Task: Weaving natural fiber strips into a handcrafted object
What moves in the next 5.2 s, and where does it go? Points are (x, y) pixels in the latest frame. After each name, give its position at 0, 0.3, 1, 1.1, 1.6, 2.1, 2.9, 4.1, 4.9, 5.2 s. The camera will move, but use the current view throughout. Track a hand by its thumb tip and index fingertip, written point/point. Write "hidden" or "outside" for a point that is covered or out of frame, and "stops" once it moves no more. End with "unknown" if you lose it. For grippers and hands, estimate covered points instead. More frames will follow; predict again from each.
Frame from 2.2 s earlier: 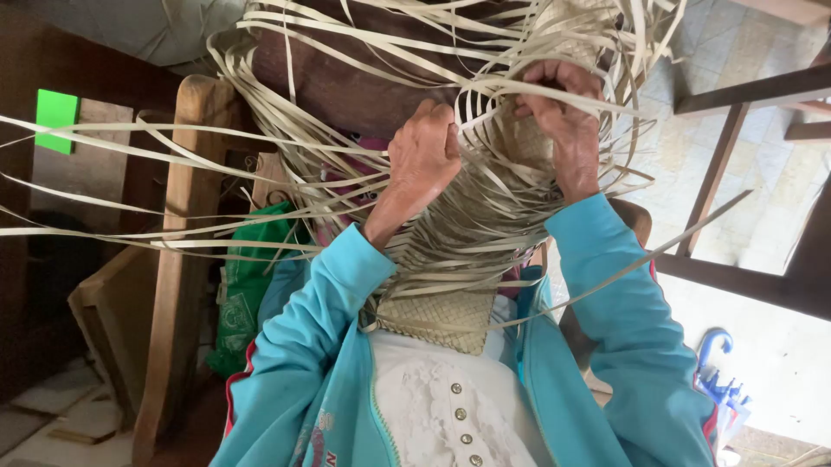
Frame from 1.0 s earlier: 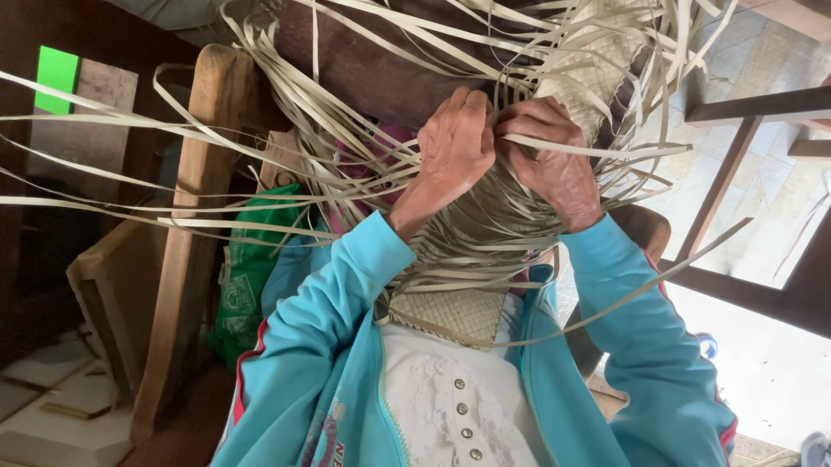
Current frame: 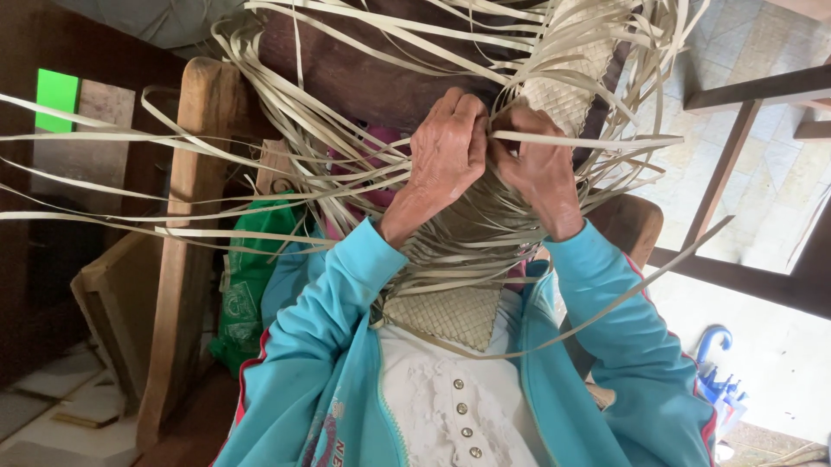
left hand: (481, 120)/(479, 124) (479, 120)/(476, 122) (480, 131)/(480, 128) (477, 125)/(476, 125) (482, 117)/(480, 122) (490, 130)/(494, 124) (490, 128)/(495, 125) (490, 133)/(488, 123) (490, 115)/(502, 109) (484, 113)/(498, 111)
right hand: (488, 139)/(491, 128) (500, 145)/(498, 141) (526, 112)/(524, 119) (524, 103)/(529, 108) (496, 130)/(510, 141) (513, 136)/(516, 140) (495, 140)/(504, 134) (511, 119)/(507, 115) (507, 109)/(510, 102) (513, 127)/(506, 117)

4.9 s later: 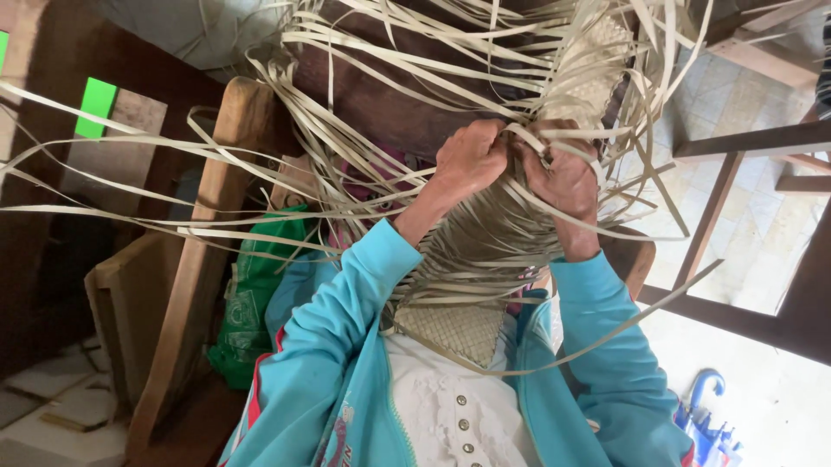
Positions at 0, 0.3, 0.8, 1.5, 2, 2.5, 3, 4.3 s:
left hand: (501, 145)/(511, 141) (495, 144)/(507, 144) (507, 151)/(510, 157) (507, 144)/(514, 132) (508, 159)/(517, 139) (505, 157)/(515, 139) (507, 156)/(517, 139) (517, 157)/(518, 151)
right hand: (518, 140)/(521, 133) (524, 154)/(519, 144) (507, 158)/(518, 159) (537, 164)/(543, 171) (534, 162)/(556, 195) (524, 164)/(510, 147) (533, 168)/(528, 169) (538, 132)/(531, 117)

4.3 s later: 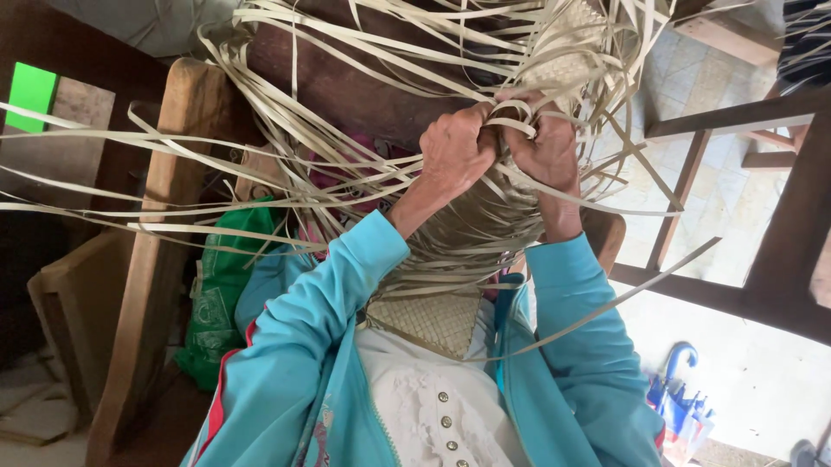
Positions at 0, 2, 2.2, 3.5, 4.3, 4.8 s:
left hand: (488, 137)/(489, 131) (487, 149)/(498, 125) (495, 143)/(502, 123) (489, 130)/(486, 124) (497, 125)/(494, 121) (488, 107)/(487, 114)
right hand: (507, 110)/(499, 94) (524, 122)/(543, 131) (521, 112)/(524, 115) (507, 188)/(550, 142) (508, 152)/(510, 122) (522, 157)/(513, 163)

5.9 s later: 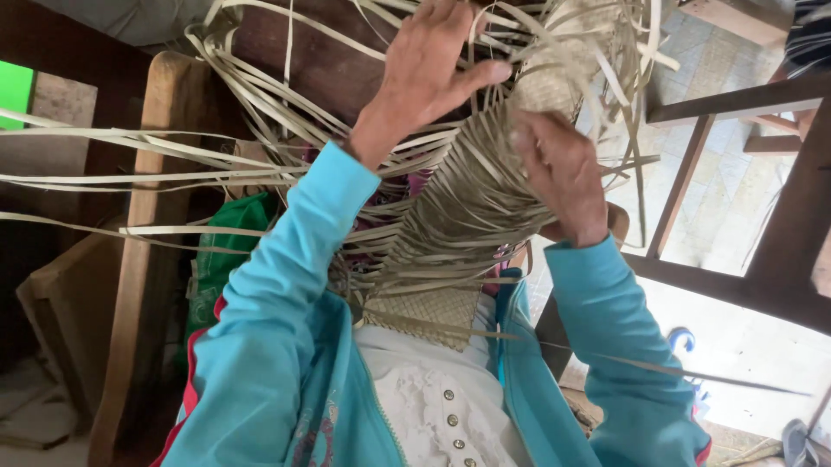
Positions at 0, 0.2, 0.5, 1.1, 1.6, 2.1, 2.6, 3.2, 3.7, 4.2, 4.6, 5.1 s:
left hand: (503, 75)/(473, 40) (465, 62)/(447, 56) (412, 57)/(427, 69) (498, 98)/(506, 96) (502, 114)/(515, 102) (516, 116)/(519, 76) (437, 150)/(415, 150) (327, 194)/(301, 205) (29, 171)/outside (490, 94)/(470, 104) (487, 99)/(482, 104) (478, 109)/(455, 116)
right hand: (517, 133)/(513, 109) (516, 99)/(512, 76) (511, 95)/(504, 80) (509, 90)/(514, 84) (526, 67)/(533, 73) (544, 79)/(544, 72) (544, 72)/(569, 56) (544, 69)/(541, 62) (542, 68)/(545, 78) (532, 66)/(526, 71) (566, 78)/(554, 70) (529, 65)/(526, 76)

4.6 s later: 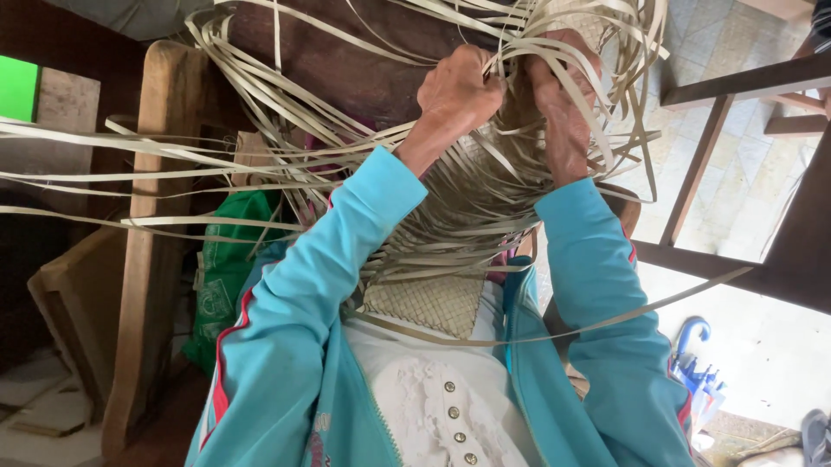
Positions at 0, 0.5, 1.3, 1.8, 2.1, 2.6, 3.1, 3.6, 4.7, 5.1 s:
woven palm-fiber mat with loose strips: (491, 169) (492, 168) (488, 168) (486, 169) (481, 168) (479, 171) (474, 175) (479, 172) stops
left hand: (490, 85)/(485, 90) (481, 95)/(457, 103) (451, 100)/(444, 104) (433, 103)/(442, 107) (432, 107)/(443, 103) (443, 112)/(452, 95) (441, 117)/(445, 109) (456, 109)/(456, 108) (460, 116)/(457, 116) (456, 123)/(458, 117)
right hand: (572, 61)/(560, 52) (533, 48)/(529, 60) (528, 51)/(524, 59) (522, 53)/(519, 58) (502, 83)/(484, 83) (474, 101)/(461, 71) (473, 126)/(467, 127) (488, 128)/(493, 141) (498, 89)/(496, 88) (493, 90)/(484, 84)

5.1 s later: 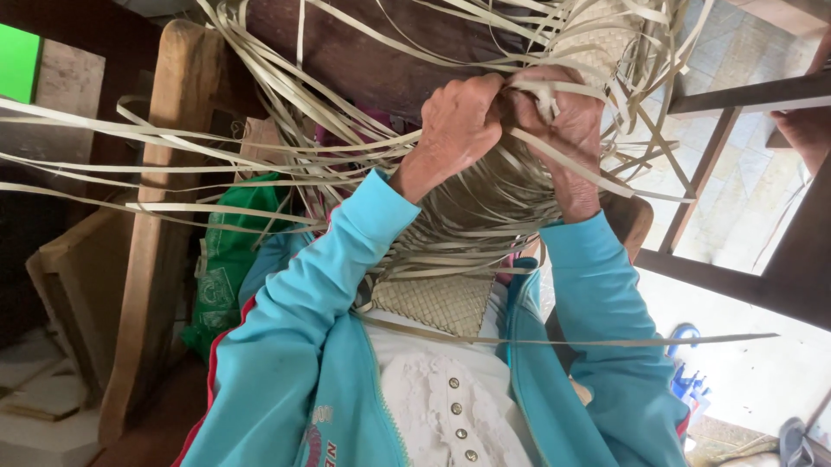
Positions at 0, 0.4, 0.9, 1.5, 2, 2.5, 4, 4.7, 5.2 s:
left hand: (476, 122)/(480, 116) (493, 105)/(489, 110) (486, 136)/(504, 118) (499, 113)/(500, 119) (486, 124)/(493, 115) (495, 118)/(501, 107) (507, 116)/(514, 107) (509, 97)/(518, 95) (507, 108)/(511, 98)
right hand: (520, 92)/(512, 85) (521, 125)/(532, 107) (516, 114)/(525, 126) (536, 132)/(542, 122) (542, 100)/(556, 107) (534, 90)/(531, 69) (547, 139)/(548, 105) (582, 98)/(570, 96) (545, 115)/(566, 135)

